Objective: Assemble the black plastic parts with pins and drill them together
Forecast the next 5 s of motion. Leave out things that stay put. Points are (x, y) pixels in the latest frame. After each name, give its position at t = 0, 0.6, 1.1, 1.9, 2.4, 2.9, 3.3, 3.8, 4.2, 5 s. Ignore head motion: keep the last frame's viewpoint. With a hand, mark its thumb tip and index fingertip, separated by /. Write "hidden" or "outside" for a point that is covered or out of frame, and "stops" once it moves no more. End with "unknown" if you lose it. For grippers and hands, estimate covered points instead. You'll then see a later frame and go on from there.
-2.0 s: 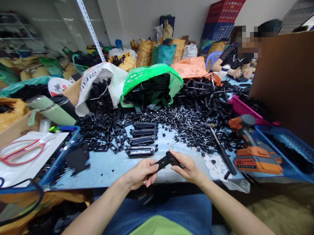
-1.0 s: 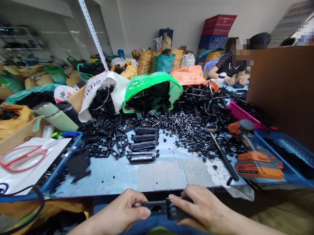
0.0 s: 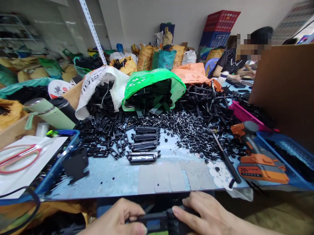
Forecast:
slotted black plastic link: (153, 224) (151, 169) (160, 189) (152, 170) (152, 169) (154, 166) (152, 163) (153, 171) (154, 175) (157, 167)
flat black plastic bar: (181, 221) (175, 156) (180, 160) (176, 167) (168, 176) (168, 163) (163, 171) (168, 166) (172, 172) (163, 169)
left hand: (146, 227)/outside (149, 170)/(152, 176) (163, 192)/(162, 198) (154, 172)/(156, 162) (156, 171)/(158, 160) (154, 170)/(158, 158) (153, 163)/(156, 152) (153, 166)/(159, 171) (153, 171)/(155, 181) (156, 169)/(160, 157)
right hand: outside/(175, 210) (172, 158)/(173, 149) (166, 179)/(165, 180) (173, 162)/(170, 151) (165, 166)/(161, 156) (168, 170)/(160, 156) (161, 168)/(159, 152) (163, 171)/(162, 154) (168, 183)/(164, 161) (163, 176)/(163, 155)

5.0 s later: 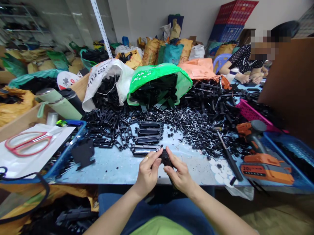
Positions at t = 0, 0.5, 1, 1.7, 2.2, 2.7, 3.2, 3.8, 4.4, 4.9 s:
slotted black plastic link: (161, 159) hidden hidden hidden hidden hidden (156, 173) stops
flat black plastic bar: (167, 161) (164, 165) (162, 166) (158, 163) (155, 165) (160, 165) (164, 162) stops
thin black plastic arm: hidden hidden hidden (181, 171) (179, 171) (183, 168) (182, 165) (182, 165) (182, 165) (187, 166)
small metal pin: hidden hidden hidden hidden hidden hidden (168, 139) (148, 160) (150, 159) hidden
small metal pin: hidden hidden hidden hidden hidden hidden (180, 138) (177, 157) (177, 158) hidden
left hand: (159, 161)/(163, 150) (157, 166)/(157, 153) (159, 165)/(167, 160) (169, 167)/(172, 158) (172, 175)/(168, 162) (178, 171)/(175, 157) (169, 141)/(169, 139) (151, 159)/(149, 160) (153, 160)/(152, 162) (157, 163)/(154, 156)
right hand: (166, 168)/(167, 148) (180, 129)/(179, 121) (202, 108)/(208, 104) (183, 178)/(186, 175) (182, 173)/(183, 169) (184, 171)/(187, 167) (182, 142)/(180, 140) (180, 158)/(179, 156) (181, 160)/(178, 158) (180, 171)/(176, 158)

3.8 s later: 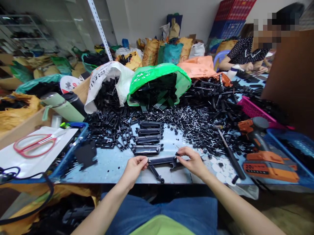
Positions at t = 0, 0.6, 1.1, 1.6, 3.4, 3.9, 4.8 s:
orange and grey cordless drill: (259, 139) (259, 139) (259, 139) (259, 139) hidden hidden (155, 112)
batch of black plastic assemblies: (149, 137) (149, 137) (149, 137) (149, 137) (147, 147) (146, 150) (145, 154)
left hand: (150, 158)/(149, 159) (153, 158)/(152, 161) (156, 162)/(153, 155) (175, 172)/(171, 161) (161, 128)/(155, 123) (162, 136)/(154, 128) (163, 139)/(155, 128)
right hand: (179, 157)/(178, 155) (180, 159)/(177, 157) (180, 169)/(176, 157) (180, 170)/(176, 158) unknown

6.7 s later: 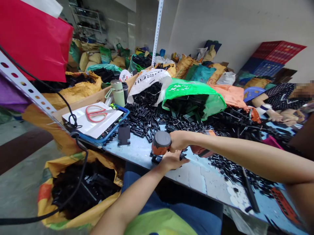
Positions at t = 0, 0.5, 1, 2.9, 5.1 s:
orange and grey cordless drill: (179, 143) hidden hidden hidden (286, 178)
batch of black plastic assemblies: (167, 155) (167, 155) (167, 155) (167, 155) (176, 148)
left hand: (190, 161)/(184, 147) (188, 160)/(182, 147) (183, 141)/(181, 132) (184, 166)/(182, 148) (172, 161)/(171, 151)

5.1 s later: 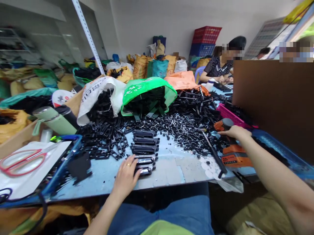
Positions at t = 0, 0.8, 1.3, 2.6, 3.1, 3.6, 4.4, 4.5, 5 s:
batch of black plastic assemblies: (144, 153) (142, 155) (132, 197) outside hidden hidden hidden hidden hidden
yellow sack of black parts: (54, 219) (54, 219) (54, 219) outside outside outside (61, 217) stops
left hand: (140, 170)/(138, 159) (134, 190)/(137, 200) (120, 207)/(123, 196) unknown
right hand: (221, 131)/(234, 132) (145, 141)/(141, 133) (129, 185)/(132, 170) (100, 230)/(99, 220) (87, 229)/(86, 228) (83, 225)/(79, 228) (132, 204)/(134, 203) (138, 184)/(140, 184) (131, 116)/(134, 112)

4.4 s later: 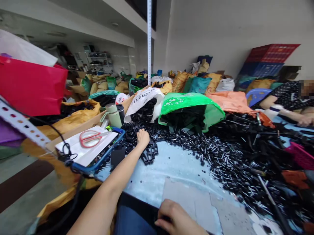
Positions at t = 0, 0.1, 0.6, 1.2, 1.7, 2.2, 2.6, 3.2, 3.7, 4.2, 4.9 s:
slotted black plastic link: hidden hidden (169, 169) (172, 177) (178, 173) (176, 171) hidden hidden hidden (176, 198) (176, 198)
flat black plastic bar: hidden hidden hidden (184, 177) (188, 178) (184, 177) (184, 189) (177, 187) (176, 190) (184, 189) (184, 188)
left hand: (150, 134)/(149, 134) (151, 134)/(151, 134) (171, 174)/(171, 168) (173, 177)/(173, 173) (180, 177)/(181, 168) (175, 173)/(177, 165) (183, 187)/(189, 185) (190, 194)/(194, 188) (198, 209)/(193, 194) (188, 150)/(190, 150) (169, 179)/(169, 183)
right hand: (157, 225)/(158, 226) (166, 205)/(167, 205) (168, 127)/(171, 123) (187, 183)/(182, 172) (188, 184)/(183, 170) (185, 183)/(182, 169) (253, 157)/(247, 153) (213, 203)/(208, 196) (204, 208)/(206, 205) (210, 210)/(210, 205) (208, 173)/(204, 171)

